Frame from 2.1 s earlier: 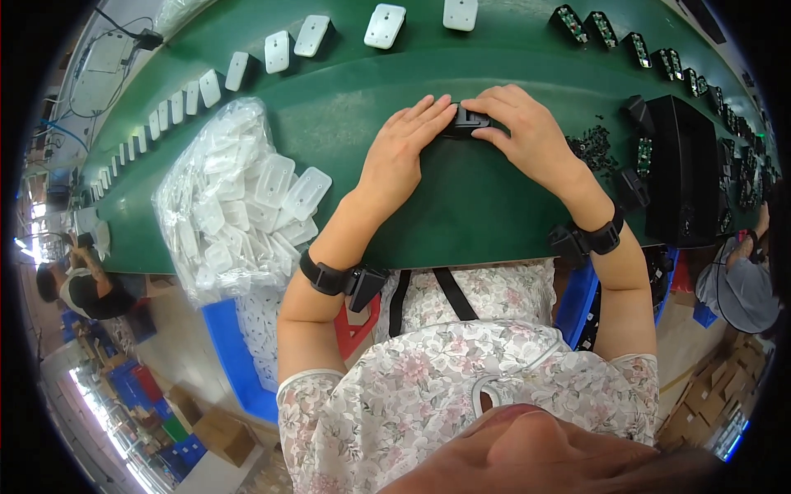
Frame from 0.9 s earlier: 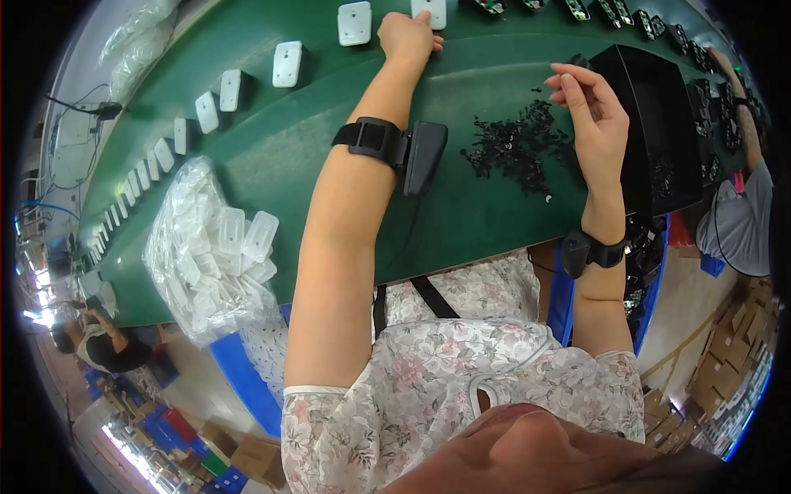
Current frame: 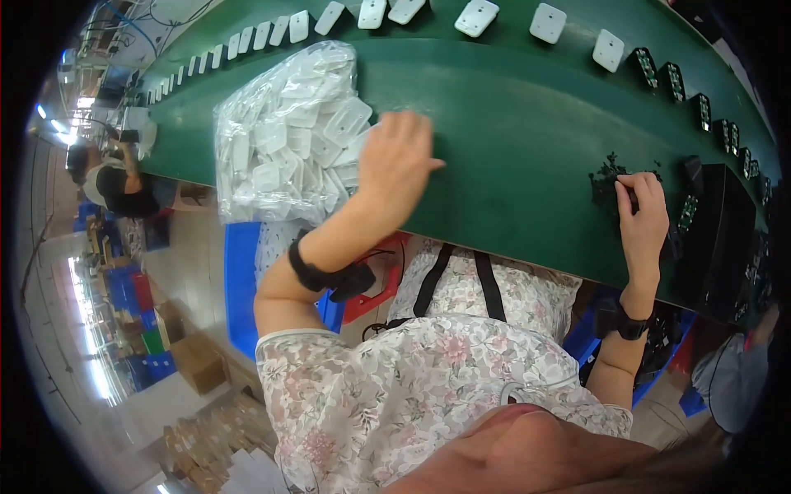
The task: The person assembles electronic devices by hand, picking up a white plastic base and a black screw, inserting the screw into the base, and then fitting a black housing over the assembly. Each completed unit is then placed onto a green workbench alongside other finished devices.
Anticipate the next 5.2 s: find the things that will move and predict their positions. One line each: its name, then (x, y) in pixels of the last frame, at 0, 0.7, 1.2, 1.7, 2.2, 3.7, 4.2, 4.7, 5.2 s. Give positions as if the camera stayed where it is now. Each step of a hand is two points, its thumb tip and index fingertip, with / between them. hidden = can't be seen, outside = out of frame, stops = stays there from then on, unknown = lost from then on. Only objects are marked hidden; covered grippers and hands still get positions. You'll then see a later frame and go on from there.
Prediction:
white plastic base: hidden (519, 108) (538, 120) (541, 111) (544, 116) (497, 111) (511, 129) (517, 119) (524, 110)
black housing with circuit board: (644, 68) (644, 68) (644, 68) (644, 68) (644, 68) (620, 70) (526, 115) (521, 126) (521, 97)
small black screw: hidden (588, 126) (536, 122) (537, 118) (537, 124) hidden hidden hidden hidden
left hand: (438, 163)/(427, 135) (508, 119)/(523, 99) (529, 122)/(533, 117) (526, 120)/(528, 102) (534, 127)/(531, 123) (500, 127)/(487, 96) (478, 128)/(499, 95) (480, 144)/(508, 113) (504, 115)/(499, 94)
right hand: (624, 183)/(628, 179) (598, 135)/(598, 132) (549, 127)/(552, 126) (550, 125)/(559, 125) (545, 127)/(552, 134) (623, 74)/(630, 54) (551, 128)/(539, 95) (540, 135)/(519, 106) (531, 108)/(525, 76)

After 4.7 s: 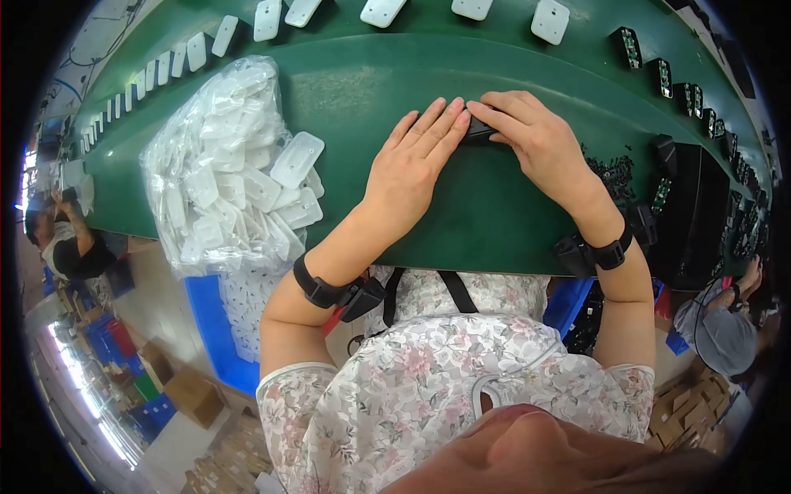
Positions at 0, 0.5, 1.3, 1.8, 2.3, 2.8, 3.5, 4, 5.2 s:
white plastic base: (475, 122) (483, 111) (321, 10) (327, 11) (308, 15) stops
white plastic base: hidden hidden hidden hidden hidden hidden (391, 137) (519, 108) (513, 121)
black housing with circuit board: (478, 126) (482, 100) hidden hidden hidden hidden hidden hidden (331, 13)
left hand: (433, 152)/(463, 114) (459, 115)/(450, 91) (316, 17)/(322, 29) (318, 20)/(298, 29) (337, 23)/(302, 29) (217, 208)/(198, 212) (385, 159)/(352, 155) (515, 95)/(509, 95) (505, 132)/(510, 123)
right hand: (500, 134)/(476, 105) (491, 109)/(480, 68) (515, 126)/(509, 87) (519, 129)/(507, 103) (523, 125)/(512, 98) (532, 110)/(516, 87) (602, 148)/(613, 126) (603, 155)/(605, 152) (536, 122)/(541, 119)

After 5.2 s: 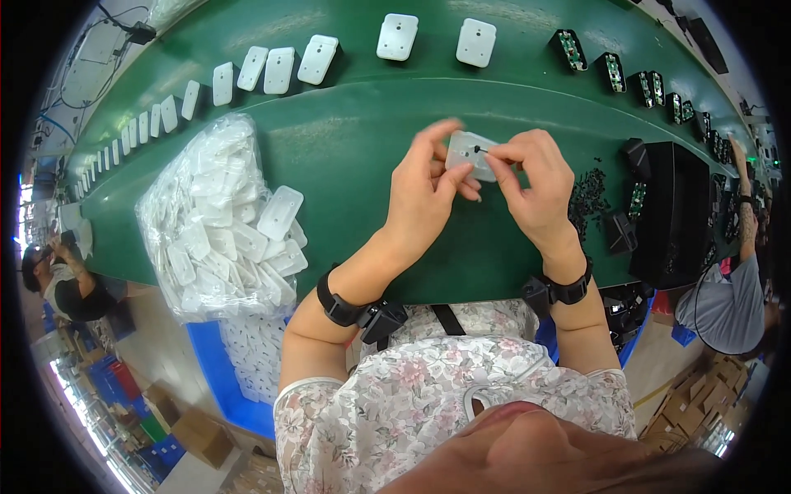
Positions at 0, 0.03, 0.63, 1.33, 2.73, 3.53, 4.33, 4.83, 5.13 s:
white plastic base: (475, 156) (475, 152) (485, 149) (484, 158) (464, 151) hidden (534, 82) (565, 98) (511, 44)
black housing with circuit board: (569, 51) (569, 51) (569, 51) (569, 51) (539, 110) (453, 151) hidden hidden hidden
small black screw: (477, 149) (478, 148) (476, 159) hidden (459, 146) hidden hidden hidden hidden
left hand: (468, 166)/(473, 157) (465, 163)/(468, 152) (471, 166)/(472, 160) (471, 162)/(471, 160) (442, 161)/(459, 126) (403, 176)/(442, 140) (523, 90)/(512, 87) (552, 101)/(544, 101) (509, 46)/(503, 59)
right hand: (497, 153)/(501, 149) (495, 155)/(500, 151) (487, 161)/(492, 162) (483, 166)/(495, 145) (549, 127)/(553, 98) (473, 164)/(458, 135) (565, 106)/(570, 82) (568, 96)/(575, 75) (601, 113)/(606, 99)

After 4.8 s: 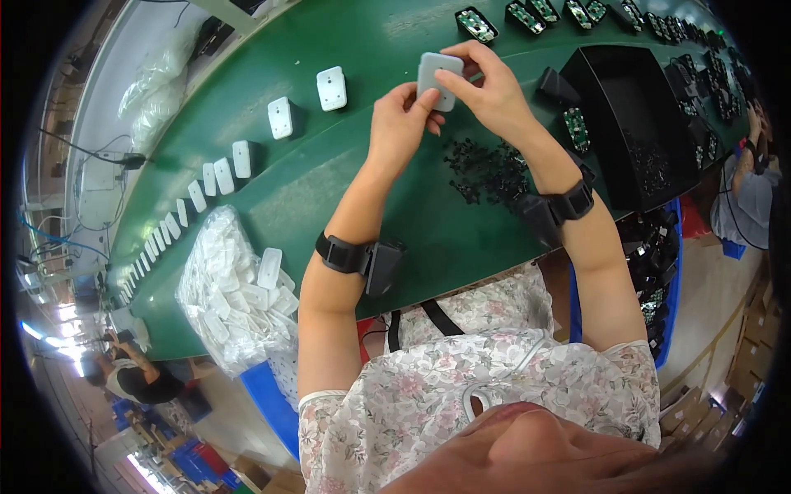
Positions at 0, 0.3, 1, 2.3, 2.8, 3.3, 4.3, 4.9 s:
white plastic base: (439, 80) (395, 56) (355, 75) stops
white plastic base: (269, 269) (269, 269) (269, 269) (359, 188) (350, 177) (348, 174) (349, 188) (364, 178)
black housing with circuit board: (476, 25) (476, 25) (476, 25) (476, 25) (476, 25) (476, 25) (460, 25) (449, 106)
small black screw: hidden hidden hidden (371, 182) (366, 175) (363, 182) (353, 183) (378, 171)
left hand: (434, 88)/(436, 91) (395, 59)/(402, 71) (404, 206)/(392, 200) (369, 189)/(368, 180) (358, 185)/(355, 173) (360, 185)/(363, 185) (333, 176)/(336, 173) (367, 190)/(351, 161)
right hand: (439, 77)/(443, 53) (481, 70)/(485, 54) (450, 133)/(452, 128) (375, 178)/(370, 159) (379, 176)/(383, 172) (374, 181)/(378, 176) (431, 36)/(451, 7) (453, 115)/(439, 86)

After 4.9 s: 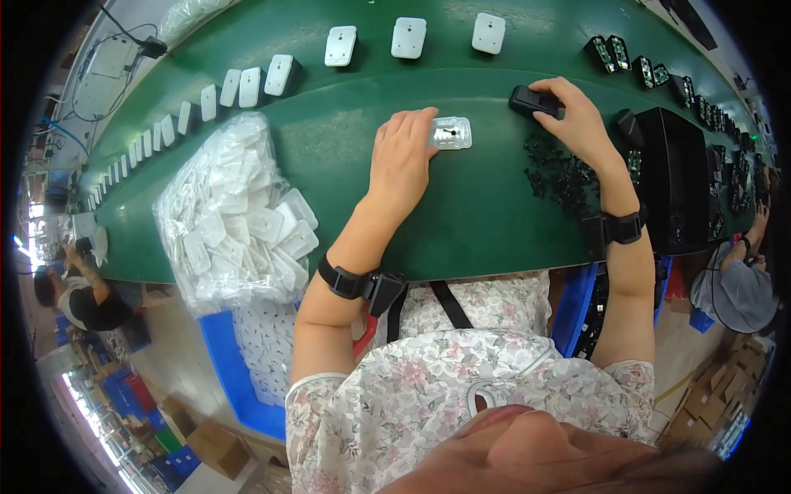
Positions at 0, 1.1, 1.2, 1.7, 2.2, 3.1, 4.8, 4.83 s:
white plastic base: (450, 133) (452, 120) (452, 119) (499, 137) (535, 52) (519, 35) stops
black housing with circuit board: hidden (447, 117) (461, 106) hidden hidden hidden hidden hidden
black housing with circuit board: (535, 103) (450, 116) (462, 105) (503, 110) hidden hidden hidden hidden
left hand: (430, 147)/(430, 112) (434, 133)/(429, 108) (443, 125)/(434, 109) (489, 133)/(480, 121) (517, 53)/(516, 67) (510, 188)/(493, 175) (341, 193)/(329, 165) (334, 195)/(326, 168)
right hand: (537, 111)/(535, 81) (457, 116)/(444, 91) (463, 116)/(450, 86) (517, 121)/(504, 90) (629, 93)/(618, 82) (527, 127)/(535, 120) (555, 100)/(554, 94) (553, 99)/(552, 94)

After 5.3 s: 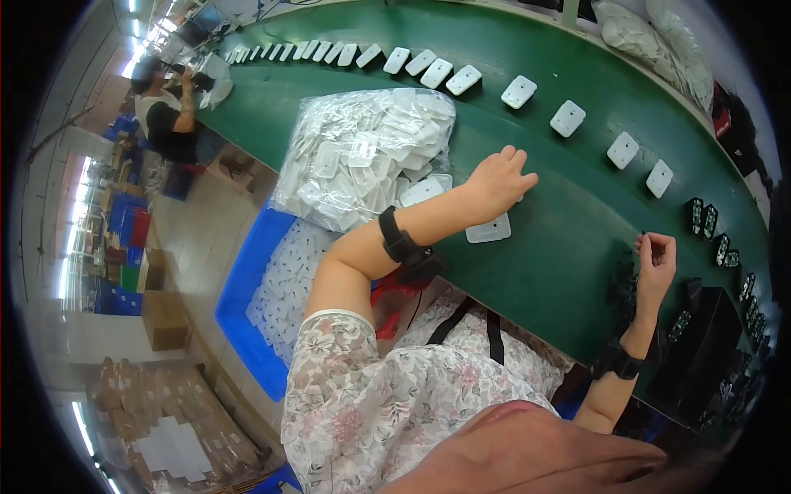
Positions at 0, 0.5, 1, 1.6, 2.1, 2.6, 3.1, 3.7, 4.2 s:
white plastic base: (514, 193) (594, 215) (590, 220) (594, 207) (595, 209) (594, 219) (548, 191) (578, 211) (586, 219)
black housing with circuit board: (695, 216) (695, 216) (695, 216) (695, 216) (695, 216) (695, 216) (685, 193) (642, 221) (617, 216)
small black screw: (644, 233) (606, 201) (589, 215) (589, 213) (588, 215) (566, 199) (547, 187) (580, 212) (588, 218)
left hand: (518, 192)/(529, 181) (588, 210)/(598, 190) (577, 214)/(587, 211) (579, 218)/(581, 215) (583, 217)/(585, 215) (578, 219)/(580, 219) (543, 162)/(544, 162) (554, 210)/(576, 188) (555, 188)/(585, 170)
right hand: (646, 234)/(646, 235) (610, 213)/(612, 212) (595, 222)/(595, 223) (594, 223)/(596, 225) (591, 225)/(597, 224) (588, 224)/(600, 225) (670, 182)/(690, 181) (637, 229)/(651, 215) (616, 225)/(627, 206)

